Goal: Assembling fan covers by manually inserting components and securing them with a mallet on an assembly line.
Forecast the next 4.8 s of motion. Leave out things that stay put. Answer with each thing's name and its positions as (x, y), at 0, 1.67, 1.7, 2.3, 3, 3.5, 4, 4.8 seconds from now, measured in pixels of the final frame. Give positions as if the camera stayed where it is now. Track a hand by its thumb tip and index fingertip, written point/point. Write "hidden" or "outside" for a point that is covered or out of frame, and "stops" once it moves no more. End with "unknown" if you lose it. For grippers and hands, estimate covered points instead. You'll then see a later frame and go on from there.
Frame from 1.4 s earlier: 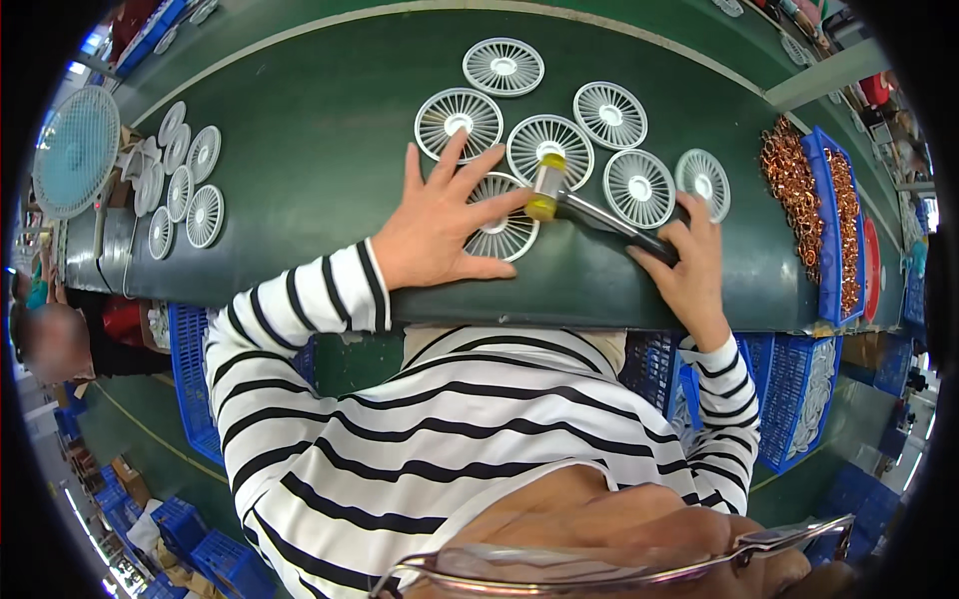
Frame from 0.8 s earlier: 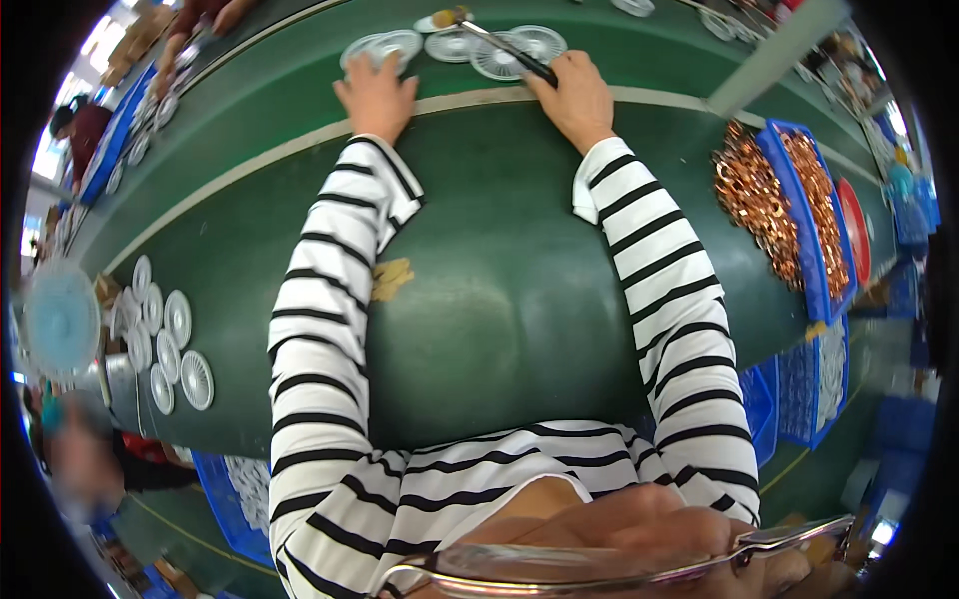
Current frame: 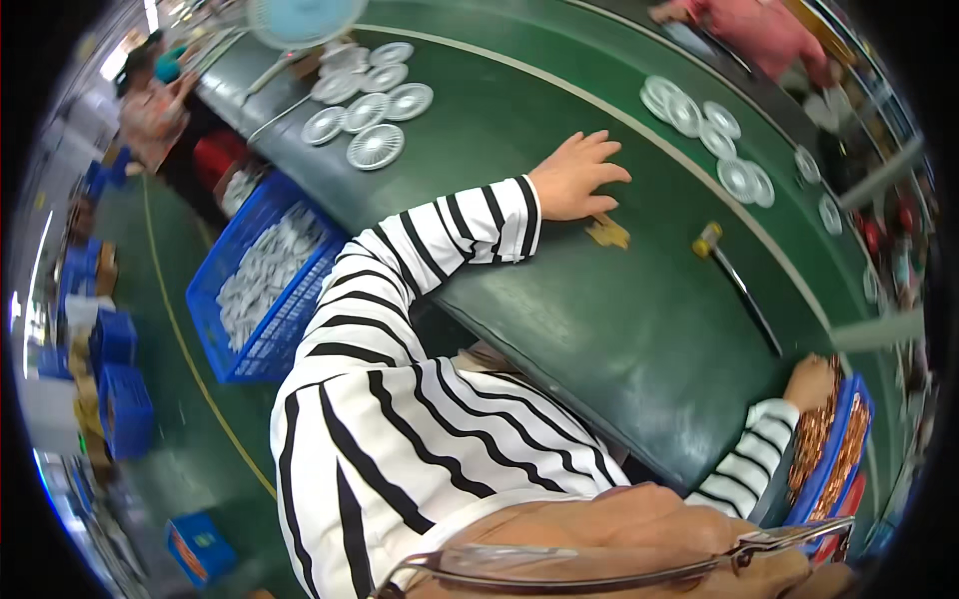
white fan cover: hidden (384, 73) (382, 69) (442, 105) stops
white fan cover: hidden (391, 97) (392, 96) (436, 136) stops
copper ring: hidden hidden hidden (761, 353) (635, 384) (635, 390) stops
left hand: (608, 204)/(624, 177) (394, 87)/(375, 69) (391, 90)/(372, 75) (442, 150)/(440, 128) (635, 376)/(625, 383) (635, 379)/(625, 389) (645, 382)/(633, 388) (585, 315)/(576, 296)
right hand: (812, 355)/(818, 365) (812, 347)/(811, 344) (813, 348)/(811, 345) (765, 366)/(763, 363) (657, 390)/(636, 386) (641, 395)/(633, 393) (639, 402)/(633, 405) (624, 403)/(633, 403)

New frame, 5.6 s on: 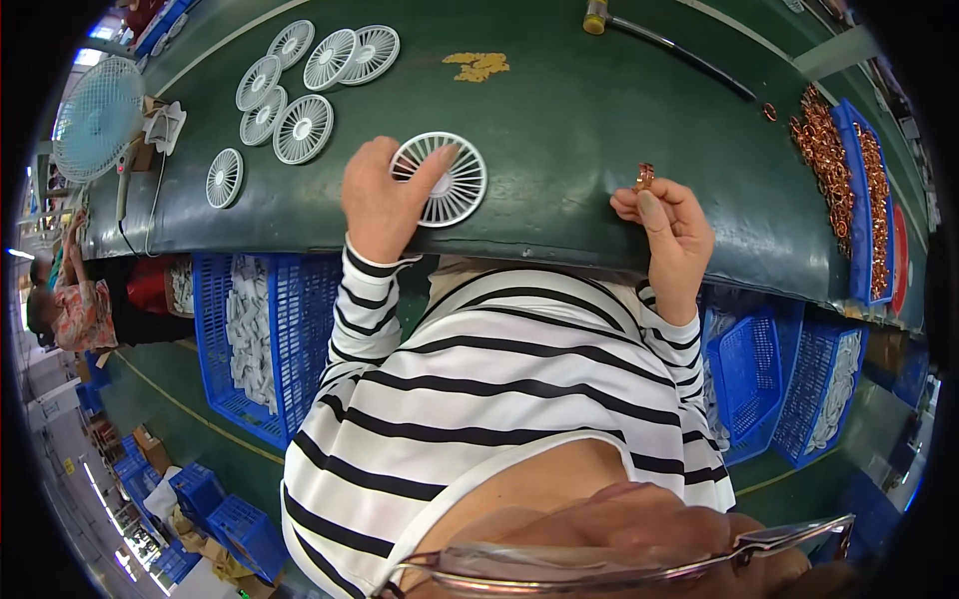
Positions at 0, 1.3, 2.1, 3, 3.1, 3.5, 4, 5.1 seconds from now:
white fan cover: (439, 178) (601, 240) (616, 171) stops
white fan cover: (330, 58) (330, 58) (330, 58) (514, 106) (572, 138) (577, 136) (594, 158) (536, 115)
copper ring: (646, 175) (597, 247) hidden hidden hidden hidden hidden hidden
copper ring: hidden hidden hidden (669, 162) (642, 173) (582, 168) (596, 163) hidden
left hand: (446, 155)/(404, 171) (588, 242)/(597, 189) (453, 88)/(426, 42) (499, 105)/(499, 108) (533, 120)/(554, 131) (565, 147)/(556, 107) (577, 158)/(574, 122) (566, 168)/(571, 119)
right hand: (636, 199)/(638, 184) (607, 245)/(591, 205) (758, 123)/(764, 128) (655, 181)/(671, 175) (632, 196)/(648, 190) (584, 187)/(592, 179) (587, 184)/(595, 173) (789, 121)/(800, 128)

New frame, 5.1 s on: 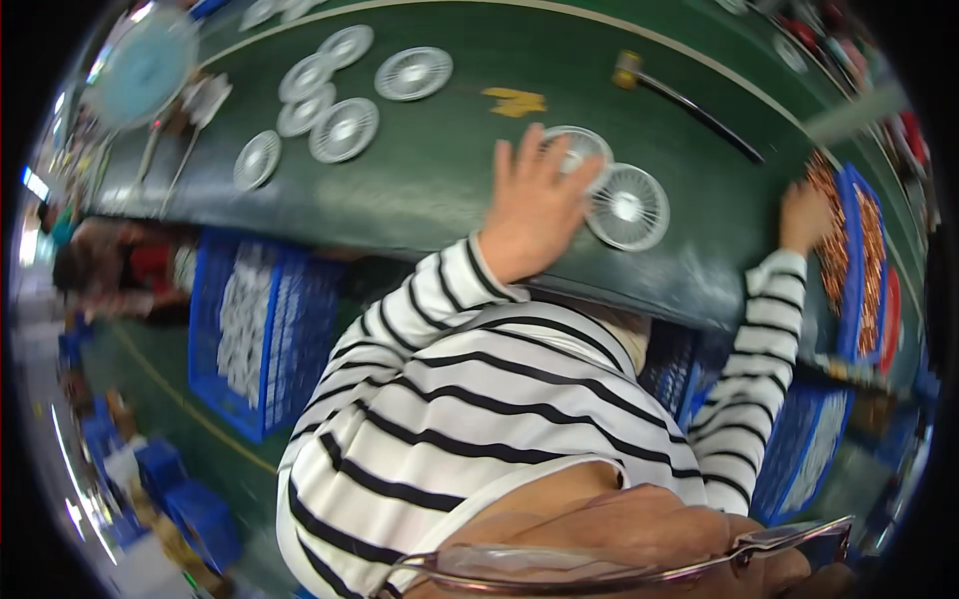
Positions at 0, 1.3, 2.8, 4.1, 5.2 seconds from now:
white fan cover: (343, 130) (574, 179) (441, 127) (446, 150) (446, 150)
white fan cover: (412, 73) (412, 73) (412, 73) (387, 74) (593, 204)
copper ring: hidden hidden hidden (734, 194) (635, 243)
left hand: (582, 206)/(594, 162) (557, 195)/(553, 155) (453, 146)/(456, 109) (401, 81)/(378, 73) (580, 190)/(595, 158)
right hand: (794, 184)/(803, 191) (577, 206)/(588, 194) (784, 186)/(794, 190) (722, 209)/(734, 205) (597, 220)/(609, 196)

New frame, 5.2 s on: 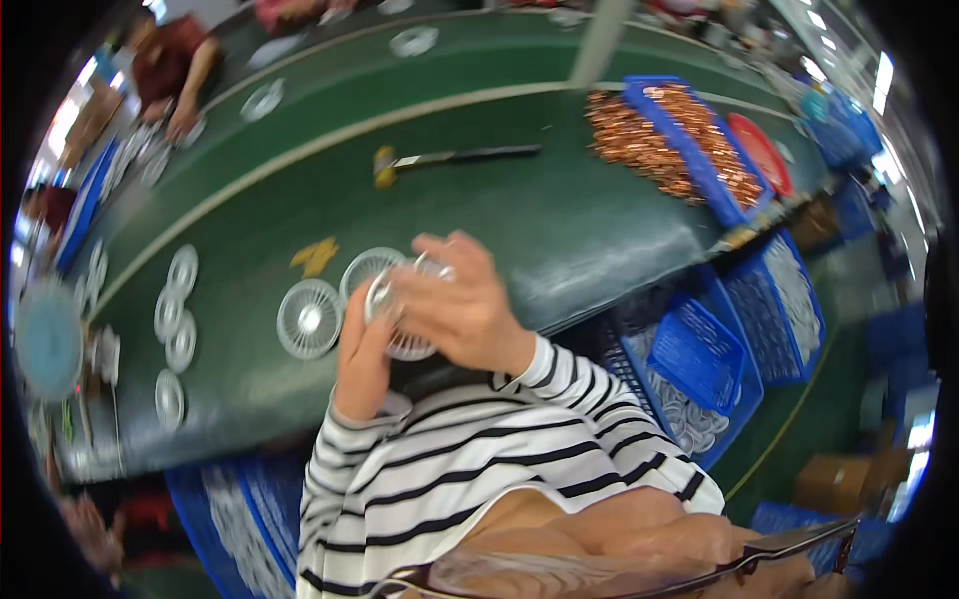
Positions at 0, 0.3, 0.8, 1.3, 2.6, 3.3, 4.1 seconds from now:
white fan cover: (402, 313) (428, 355) (424, 367) (411, 371) (453, 286) stops
white fan cover: (168, 313) (168, 313) (168, 313) (168, 313) (168, 313) (173, 300) (371, 287)
copper ring: (449, 322) (429, 356) (424, 369) (413, 375) hidden hidden hidden
left hand: (385, 310)/(386, 273) (420, 355)/(405, 301) (417, 380)/(401, 333) (405, 382)/(389, 341) (281, 354)/(261, 337) (197, 297)/(174, 285) (345, 298)/(360, 285)
right hand: (411, 324)/(403, 302) (435, 356)/(403, 329) (427, 368)/(405, 323) (418, 370)/(399, 323) (599, 156)/(608, 160) (607, 156)/(619, 160) (482, 277)/(483, 271)

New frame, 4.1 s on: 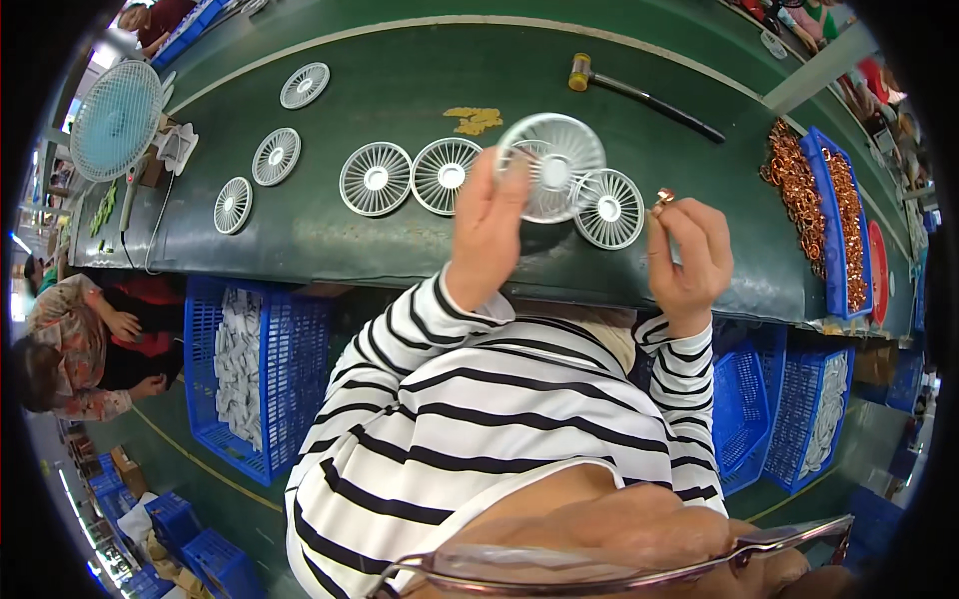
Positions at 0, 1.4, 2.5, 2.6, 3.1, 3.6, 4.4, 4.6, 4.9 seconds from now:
white fan cover: (550, 166) (608, 287) (643, 259) (654, 256) (677, 208) stops
white fan cover: (304, 85) (304, 85) (304, 85) (304, 85) (304, 85) (304, 85) (314, 81) (297, 85) (352, 99)
copper ring: (662, 199) hidden (645, 268) (653, 268) hidden hidden hidden hidden hidden
copper ring: hidden hidden hidden hidden hidden hidden hidden (743, 170) (703, 195)
left hand: (519, 163)/(535, 159) (606, 289)/(619, 242) (634, 279)/(637, 235) (634, 273)/(635, 221) (611, 285)/(628, 271) (568, 281)/(584, 268) (327, 89)/(309, 76) (305, 85)/(294, 82) (336, 112)/(335, 112)
right hand: (651, 214)/(662, 209) (599, 306)/(595, 278) (651, 278)/(656, 237) (664, 269)/(672, 243) (732, 194)/(741, 176) (750, 179)/(758, 186) (754, 180)/(760, 186) (741, 177)/(745, 177) (695, 209)/(706, 204)

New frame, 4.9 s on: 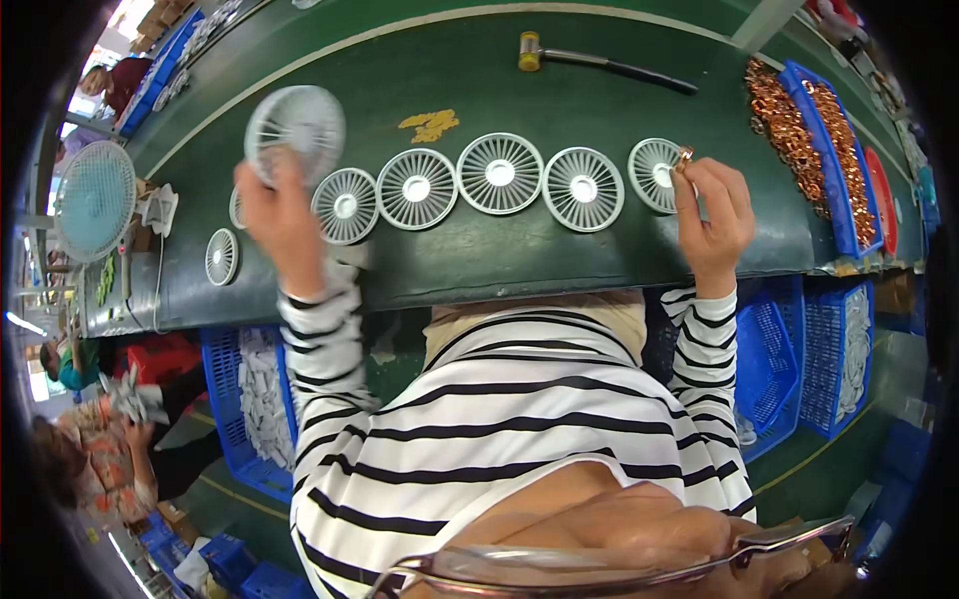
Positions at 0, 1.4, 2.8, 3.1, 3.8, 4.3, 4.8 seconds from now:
white fan cover: (295, 136) (582, 266) (712, 159) stops
white fan cover: (238, 207) (238, 207) (238, 207) (238, 207) (210, 206) (509, 193) (537, 199)
copper ring: (683, 157) (586, 277) hidden hidden hidden hidden hidden
copper ring: hidden hidden hidden hidden (748, 121) (596, 207) (550, 200)
left hand: (285, 151)/(285, 151) (575, 279)/(576, 226) (480, 259)/(483, 238) (379, 216)/(372, 200) (218, 209)/(214, 213) (478, 193)/(492, 186) (528, 206)/(514, 166)
right hand: (677, 173)/(688, 166) (616, 260)/(598, 221) (745, 121)/(754, 115) (754, 127)/(757, 135) (746, 134)/(751, 127) (594, 218)/(601, 210) (556, 217)/(559, 210)

